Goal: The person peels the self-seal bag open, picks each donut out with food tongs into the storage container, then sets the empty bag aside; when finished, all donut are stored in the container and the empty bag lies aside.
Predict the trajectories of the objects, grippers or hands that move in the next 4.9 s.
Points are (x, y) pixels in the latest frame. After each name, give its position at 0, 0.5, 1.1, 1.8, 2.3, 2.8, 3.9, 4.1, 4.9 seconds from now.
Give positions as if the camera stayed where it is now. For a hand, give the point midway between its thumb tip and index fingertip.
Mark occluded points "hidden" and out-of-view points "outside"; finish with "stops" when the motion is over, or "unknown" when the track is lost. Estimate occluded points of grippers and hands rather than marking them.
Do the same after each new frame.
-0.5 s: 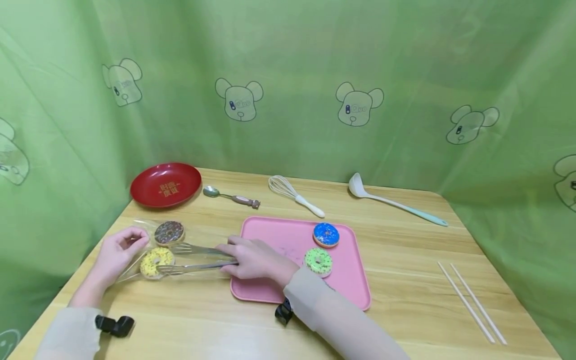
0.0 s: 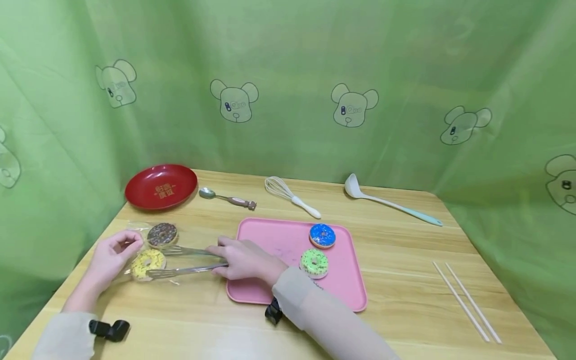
metal food tongs: (197, 261) (196, 261) (219, 259) (273, 260) (311, 249) (316, 250) (278, 258) (260, 260) (217, 249)
yellow sprinkled donut: (148, 265) (148, 264) (171, 260) (223, 254) (266, 238) (272, 237) stops
right hand: (225, 260) (224, 261) (249, 258) (302, 263) (336, 254) (340, 255) (300, 261) (286, 261) (240, 250)

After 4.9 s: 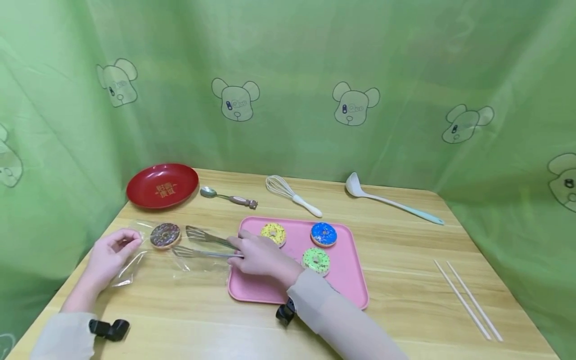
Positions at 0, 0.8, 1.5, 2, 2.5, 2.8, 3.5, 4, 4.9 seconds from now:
metal food tongs: (219, 248) (206, 245) (199, 245) (203, 248) (221, 252) (213, 257) (205, 256) (202, 256) (199, 254)
chocolate sprinkled donut: (166, 235) (166, 235) (159, 236) (162, 241) (166, 249) (166, 249) (152, 251) stops
right hand: (242, 249) (229, 246) (226, 247) (230, 250) (246, 255) (240, 257) (230, 257) (228, 255) (225, 250)

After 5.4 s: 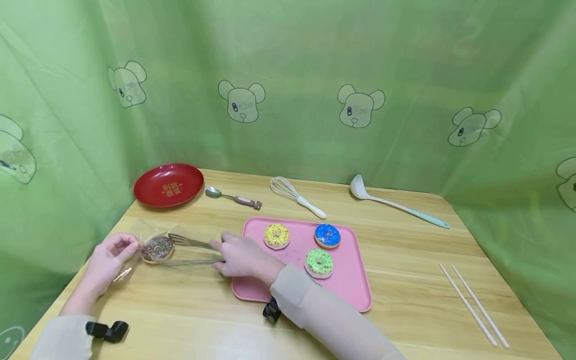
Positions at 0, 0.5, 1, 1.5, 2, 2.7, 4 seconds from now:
metal food tongs: (202, 253) (202, 255) (217, 258) (240, 255) (285, 259) (315, 283) (420, 267)
chocolate sprinkled donut: (157, 250) (158, 251) (174, 254) (191, 247) (237, 245) (270, 265) (269, 267)
right hand: (226, 253) (229, 254) (245, 258) (268, 255) (313, 264) (344, 288) (437, 271)

